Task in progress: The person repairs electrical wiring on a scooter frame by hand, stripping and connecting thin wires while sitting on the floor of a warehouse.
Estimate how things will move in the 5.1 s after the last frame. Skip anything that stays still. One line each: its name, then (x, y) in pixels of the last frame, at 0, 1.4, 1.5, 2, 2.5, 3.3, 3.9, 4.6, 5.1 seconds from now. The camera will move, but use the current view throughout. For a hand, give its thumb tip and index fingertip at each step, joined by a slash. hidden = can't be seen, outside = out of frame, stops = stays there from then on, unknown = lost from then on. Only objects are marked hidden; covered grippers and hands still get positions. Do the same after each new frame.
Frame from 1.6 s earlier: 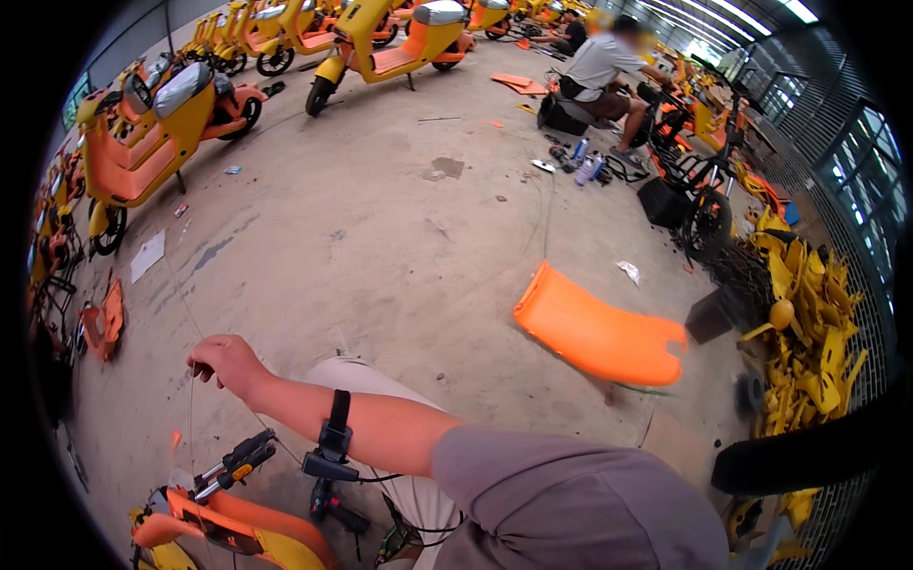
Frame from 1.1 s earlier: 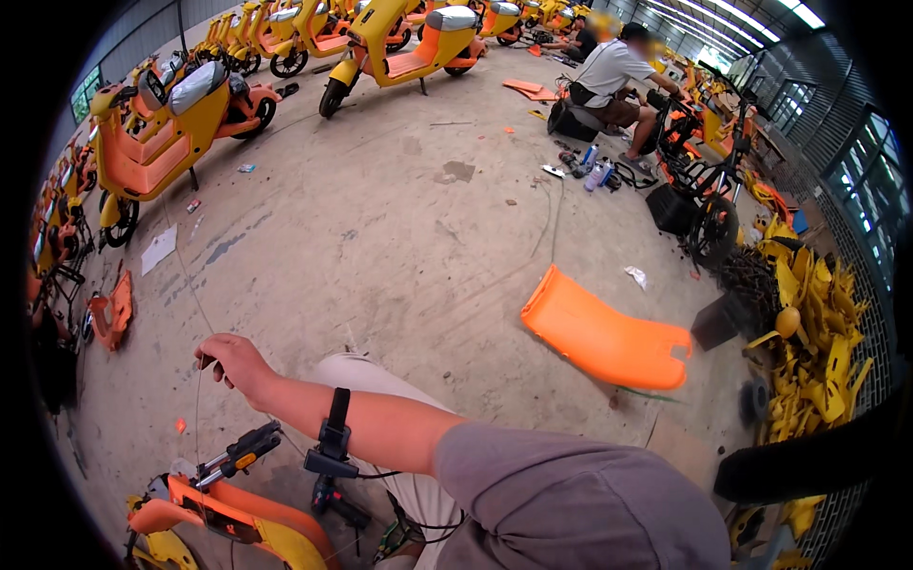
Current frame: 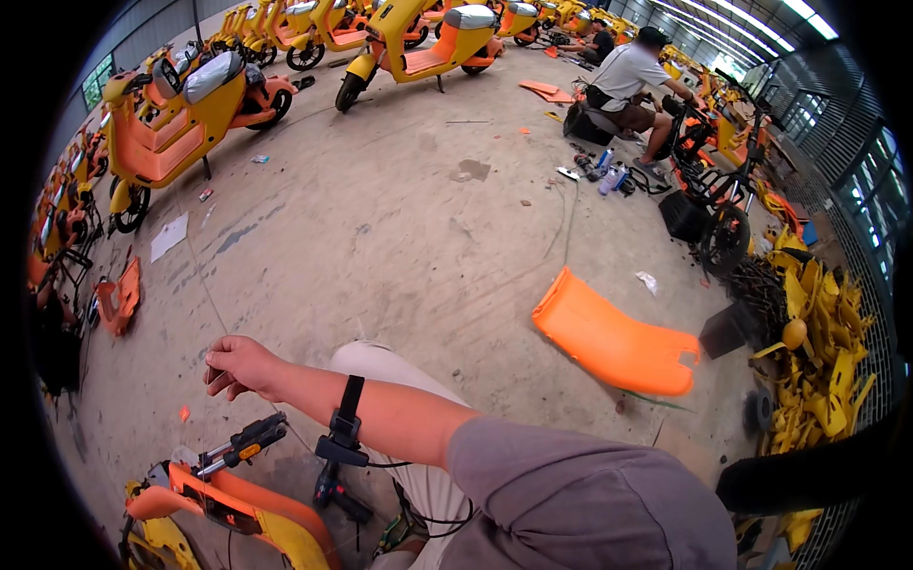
thin silver steel cable: (204, 425) (239, 531) (240, 536) (238, 547) (238, 547) (246, 551) (248, 538) (251, 533) (241, 538)
left hand: outside (238, 543)/(236, 539) (239, 546)/(239, 542) (242, 550)/(238, 549) (239, 550)/(243, 551) (252, 545)/(239, 549) (254, 544)/(244, 546) (260, 540)/(253, 542) (251, 545)/(237, 539)
right hand: (211, 353)/(211, 361) (249, 526)/(245, 520) (251, 527)/(243, 521) (238, 522)/(236, 522) (238, 519)/(235, 517) (237, 512)/(235, 512) (239, 512)/(239, 514) (241, 511)/(242, 518) (237, 504)/(233, 504)

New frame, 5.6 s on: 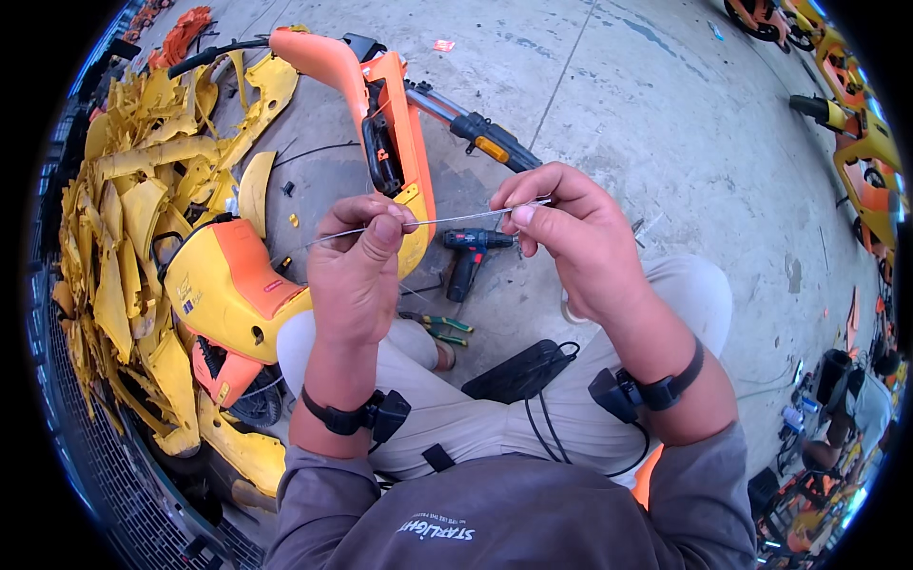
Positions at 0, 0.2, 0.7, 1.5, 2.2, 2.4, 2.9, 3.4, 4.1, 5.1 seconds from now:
thin silver steel cable: (435, 221) (432, 225) (424, 197) (344, 253) (317, 283) (320, 283) (375, 243) (383, 241) (413, 239) (404, 203)
left hand: (382, 221)/(378, 207) (386, 226)/(380, 208) (362, 217)/(363, 192) (242, 245)/(238, 235) (264, 265)/(262, 252) (289, 273)/(272, 237) (310, 245)/(326, 241) (330, 257)/(316, 236) (354, 263)/(339, 215) (302, 239)/(315, 229)
right hand: (521, 213)/(517, 202) (519, 220)/(515, 211) (542, 193)/(529, 186) (458, 230)/(449, 227) (445, 223)/(437, 220) (446, 221)/(440, 217) (447, 235)/(446, 226) (465, 217)/(458, 210) (483, 215)/(475, 211) (525, 184)/(517, 175)

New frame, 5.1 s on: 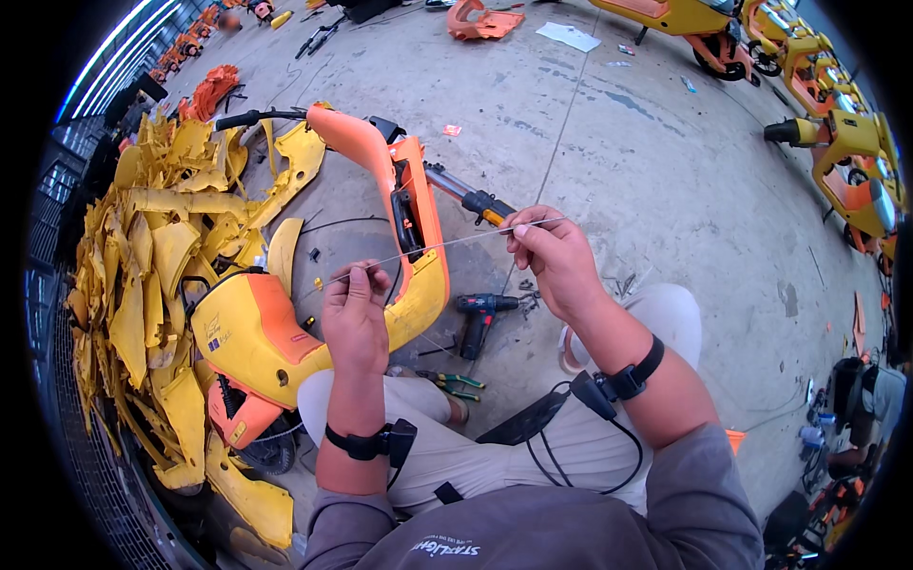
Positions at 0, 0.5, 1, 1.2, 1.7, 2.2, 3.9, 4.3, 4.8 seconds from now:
thin silver steel cable: (435, 247) (440, 255) (428, 240) (431, 238) (444, 237) (454, 256) (435, 227) (481, 242) (524, 214)
left hand: (354, 272)/(364, 266) (380, 279)/(381, 268) (348, 270)/(361, 261) (344, 269)/(357, 262) (349, 274)/(360, 262) (360, 288)/(366, 276) (317, 271)/(332, 260) (358, 243)/(383, 242) (406, 249)/(404, 236)
right hand: (520, 230)/(514, 225) (512, 226)/(506, 224) (508, 224)/(500, 212) (528, 215)/(514, 202) (550, 210)/(533, 201) (548, 202)/(540, 201) (522, 196)/(519, 192) (581, 195)/(580, 189) (604, 192)/(594, 192)

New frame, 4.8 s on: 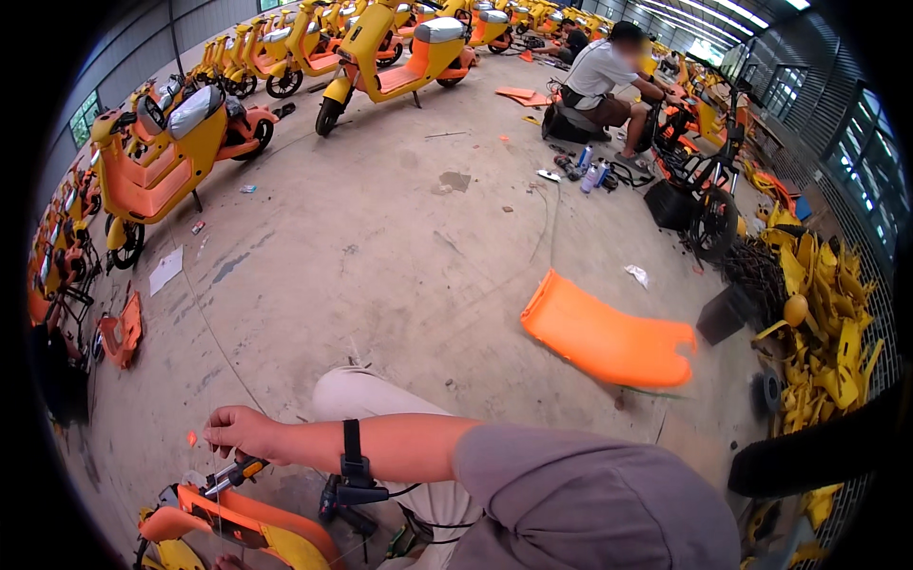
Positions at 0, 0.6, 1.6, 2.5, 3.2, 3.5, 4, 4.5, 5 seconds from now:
thin silver steel cable: (214, 492) (211, 520) stops
left hand: (222, 566)/(219, 559) outside outside outside outside outside outside outside outside
right hand: (209, 434)/(210, 437) (198, 459)/(198, 461) (204, 463)/(204, 462) (202, 459)/(200, 452) stops

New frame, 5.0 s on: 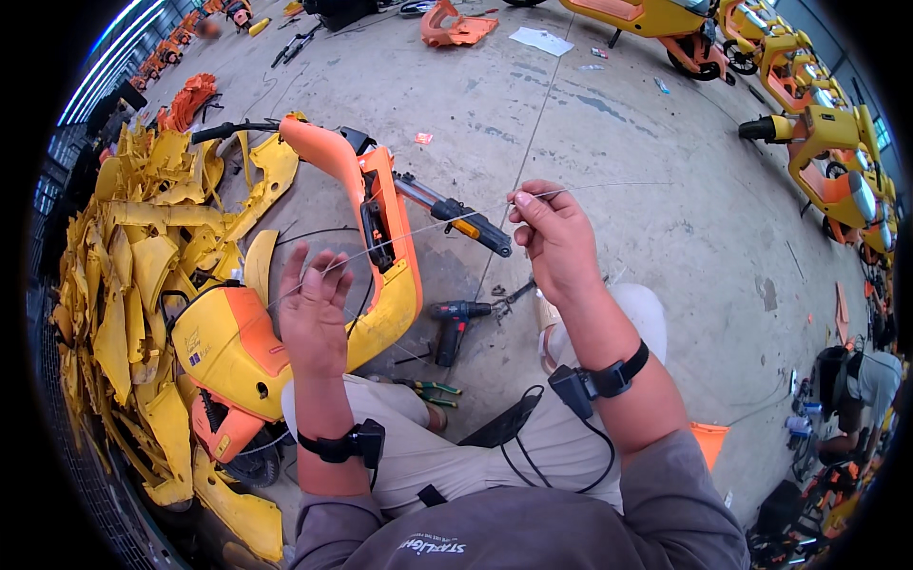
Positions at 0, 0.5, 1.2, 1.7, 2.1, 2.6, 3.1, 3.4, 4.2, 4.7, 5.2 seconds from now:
left hand: (308, 272)/(307, 246) (296, 273)/(291, 260) (319, 277)/(300, 244) (303, 277)/(286, 247) (304, 277)/(286, 247) (312, 273)/(310, 246) (305, 273)/(295, 248) (313, 273)/(305, 242) (297, 270)/(292, 256) (307, 268)/(298, 251) (291, 270)/(289, 256)
right hand: (524, 198)/(525, 188) (536, 192)/(537, 182) (524, 199)/(524, 189) (546, 195)/(533, 181) (542, 190)/(536, 183) (529, 194)/(525, 189) (529, 195)/(528, 186) (523, 197)/(524, 188) (526, 194)/(528, 184) stops

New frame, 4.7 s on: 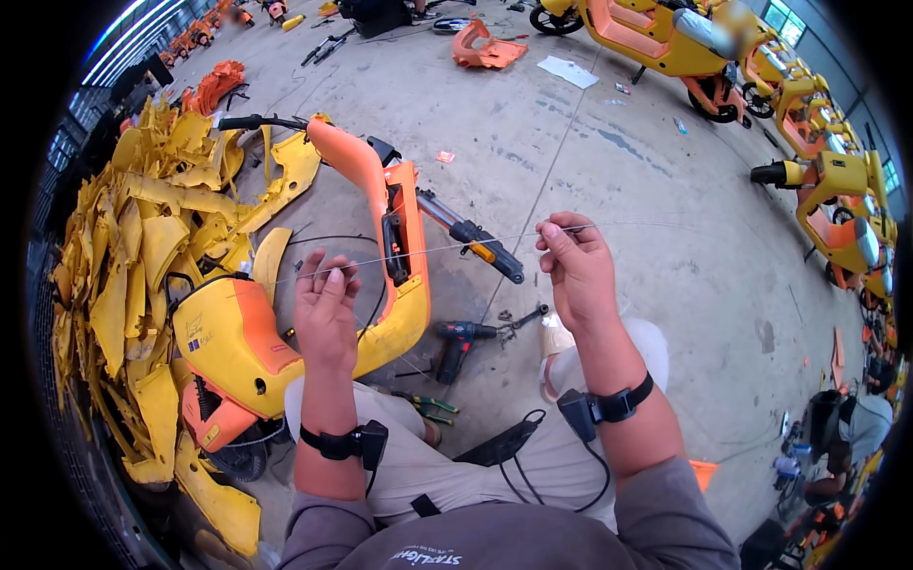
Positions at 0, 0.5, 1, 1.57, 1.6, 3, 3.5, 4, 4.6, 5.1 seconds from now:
thin silver steel cable: (456, 247) (464, 245) (475, 243) (482, 241) (482, 241) (485, 245) (477, 262) (506, 242) (551, 243) (516, 257)
left hand: (330, 271)/(321, 253) (311, 271)/(310, 257) (332, 271)/(330, 249) (320, 274)/(315, 254) (322, 274)/(316, 253) (308, 271)/(311, 254) (329, 276)/(322, 253) (316, 270)/(323, 263) (450, 310)/(463, 301) (458, 317)/(460, 310)
right hand: (551, 227)/(552, 218) (558, 225)/(557, 214) (556, 228)/(558, 218) (568, 226)/(568, 215) (568, 227)/(569, 216) (569, 227)/(569, 214) (556, 234)/(557, 220) (563, 230)/(566, 216) (526, 259)/(526, 241) (494, 275)/(492, 258)

